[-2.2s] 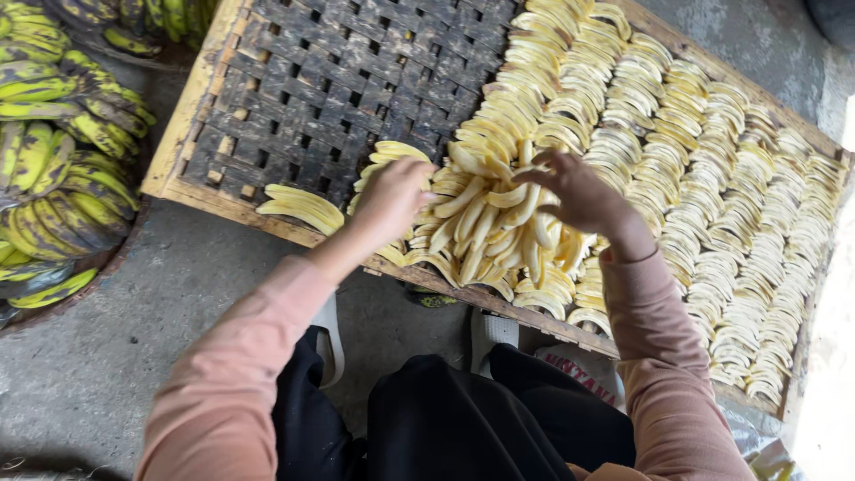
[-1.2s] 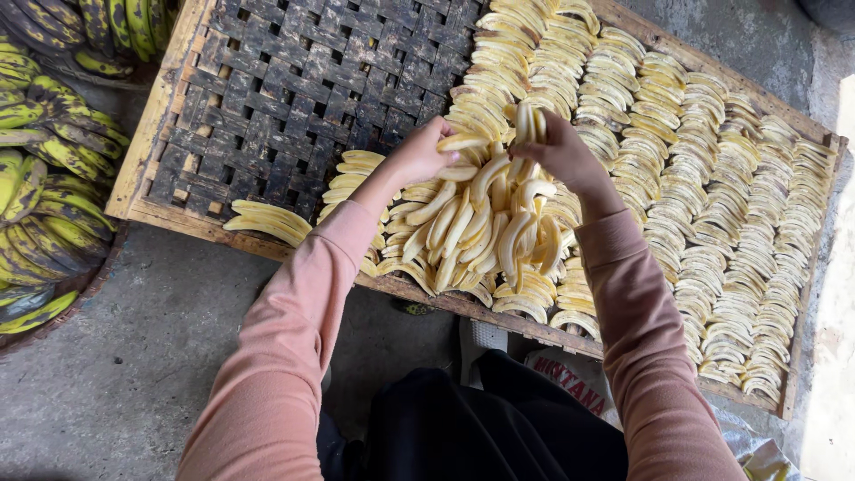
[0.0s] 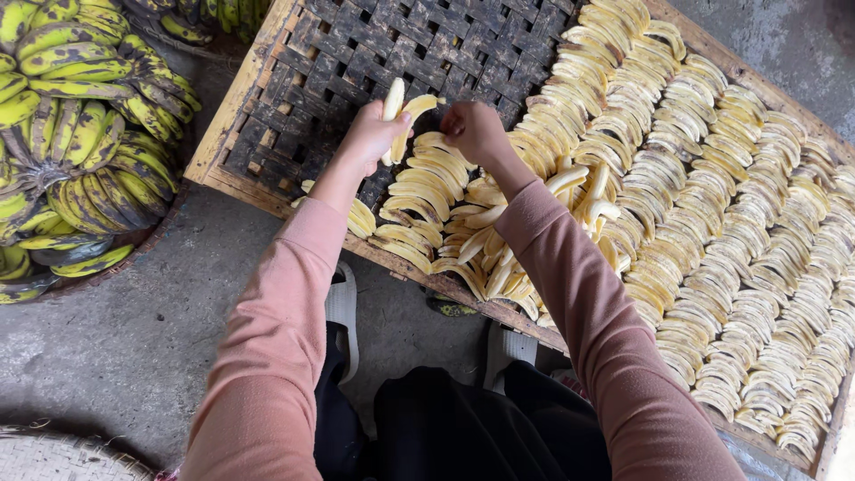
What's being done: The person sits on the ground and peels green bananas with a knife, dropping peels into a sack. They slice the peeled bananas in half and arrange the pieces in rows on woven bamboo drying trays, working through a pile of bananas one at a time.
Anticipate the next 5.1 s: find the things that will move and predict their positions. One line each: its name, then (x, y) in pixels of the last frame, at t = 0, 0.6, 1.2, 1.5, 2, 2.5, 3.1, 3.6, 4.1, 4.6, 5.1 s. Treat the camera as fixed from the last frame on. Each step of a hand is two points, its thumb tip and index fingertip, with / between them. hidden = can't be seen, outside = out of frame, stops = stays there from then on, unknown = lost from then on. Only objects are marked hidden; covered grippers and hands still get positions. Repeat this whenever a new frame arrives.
curved yellow banana slice: (412, 115) (451, 118) (456, 134) (456, 134) (456, 134) (456, 134) hidden hidden hidden hidden hidden
pale peeled banana piece: (393, 107) (408, 96) (411, 91) (412, 94) (420, 91) (417, 61) (452, 75) (486, 104) (486, 104) (486, 104) hidden
yellow banana slice: hidden (503, 170) (498, 163) (475, 115) (463, 122) (463, 122) hidden hidden hidden hidden hidden
thin banana slice: hidden hidden hidden hidden hidden (455, 91) (472, 114) (472, 114) hidden hidden hidden
halved banana slice: hidden hidden hidden hidden hidden hidden (510, 178) (511, 179) (491, 132) (492, 101) (494, 106)
narrow banana slice: hidden hidden hidden hidden hidden hidden hidden hidden hidden (472, 32) (533, 30)
left hand: (422, 103)/(420, 103) (429, 113)/(413, 102) (427, 97)/(418, 93) (428, 104)/(415, 95) (440, 88)/(420, 83) (438, 51)/(432, 58) (462, 66)/(464, 67) (497, 197)/(499, 166) (503, 119)/(495, 114) (469, 44)/(461, 40) (522, 48)/(501, 6)
right hand: (437, 139)/(439, 125) (467, 113)/(464, 99) (513, 168)/(512, 152) (481, 117)/(475, 101) (457, 100)/(461, 84) (467, 80)/(476, 73) (465, 79)/(463, 74) (507, 138)/(510, 124) (506, 142)/(496, 132) (494, 99)/(493, 88) (497, 69)/(494, 59)

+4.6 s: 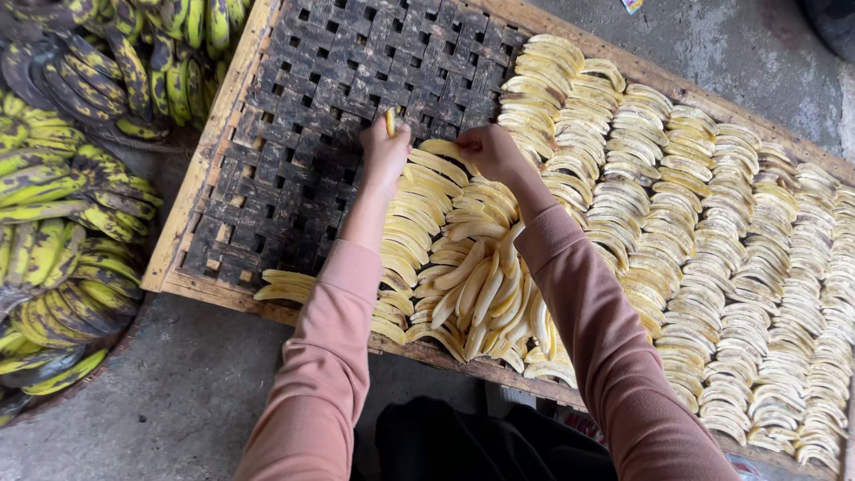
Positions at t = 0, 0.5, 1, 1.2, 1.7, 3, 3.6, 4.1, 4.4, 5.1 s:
narrow banana slice: (390, 123) (441, 122) (451, 140) (459, 132) (459, 132) (459, 132) (459, 132) (459, 132) (459, 132) hidden
curved peeled banana half: hidden hidden (474, 231) (474, 231) (475, 231) (419, 92) (463, 117) stops
peeled banana half: hidden hidden hidden hidden hidden (485, 237) (485, 237) (480, 230) (487, 213) (461, 97)
left hand: (413, 102)/(406, 99) (463, 102)/(437, 65) (432, 126)/(445, 117) (448, 148)/(454, 118) (470, 168)/(482, 133) (419, 73)/(439, 57) (455, 227)/(465, 209) (462, 227)/(466, 214) (481, 222)/(471, 207) (462, 101)/(444, 83)
right hand: (449, 147)/(447, 136) (443, 123)/(439, 113) (468, 142)/(456, 134) (486, 172)/(476, 161) (514, 234)/(505, 218) (434, 122)/(430, 104) (483, 174)/(484, 152) (495, 234)/(492, 220) (490, 211)/(488, 196) (472, 99)/(470, 87)

